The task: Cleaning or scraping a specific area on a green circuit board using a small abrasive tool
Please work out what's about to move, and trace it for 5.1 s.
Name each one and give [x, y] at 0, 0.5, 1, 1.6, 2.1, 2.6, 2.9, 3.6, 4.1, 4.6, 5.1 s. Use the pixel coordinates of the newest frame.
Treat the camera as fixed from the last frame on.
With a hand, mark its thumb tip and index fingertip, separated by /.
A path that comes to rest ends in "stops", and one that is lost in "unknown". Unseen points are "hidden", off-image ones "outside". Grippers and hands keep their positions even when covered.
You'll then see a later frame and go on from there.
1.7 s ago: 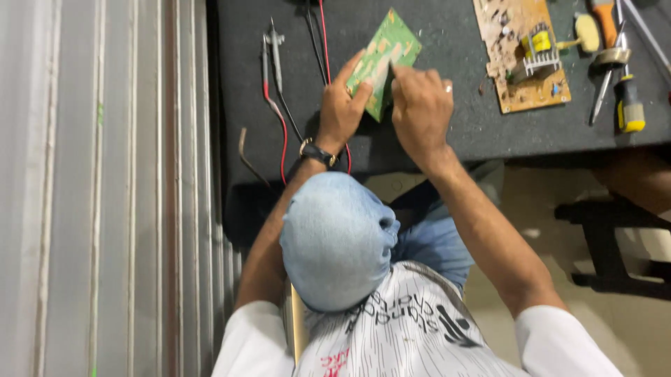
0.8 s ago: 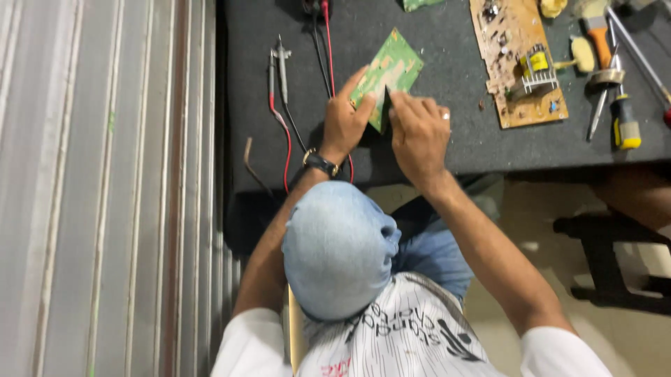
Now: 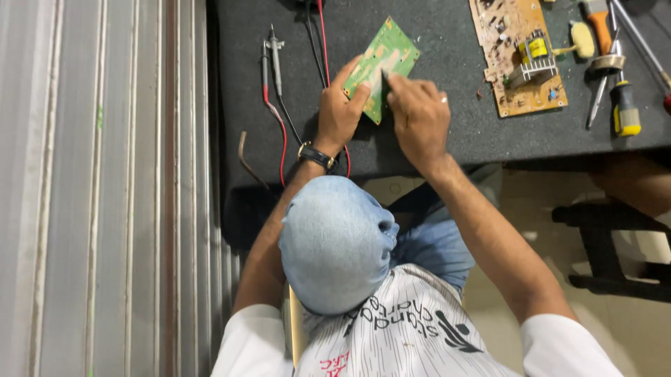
small scraping blade tool: [385, 80] [381, 79] [378, 82] [373, 89] [373, 93] [377, 98] [377, 93] [389, 80] [380, 80] [388, 79] [384, 83]
right hand: [391, 94]/[389, 76] [388, 93]/[385, 77] [389, 96]/[382, 78] [386, 102]/[378, 85] [385, 105]/[379, 91] [387, 110]/[381, 94] [388, 108]/[383, 92] [400, 93]/[392, 80] [390, 95]/[386, 79] stops

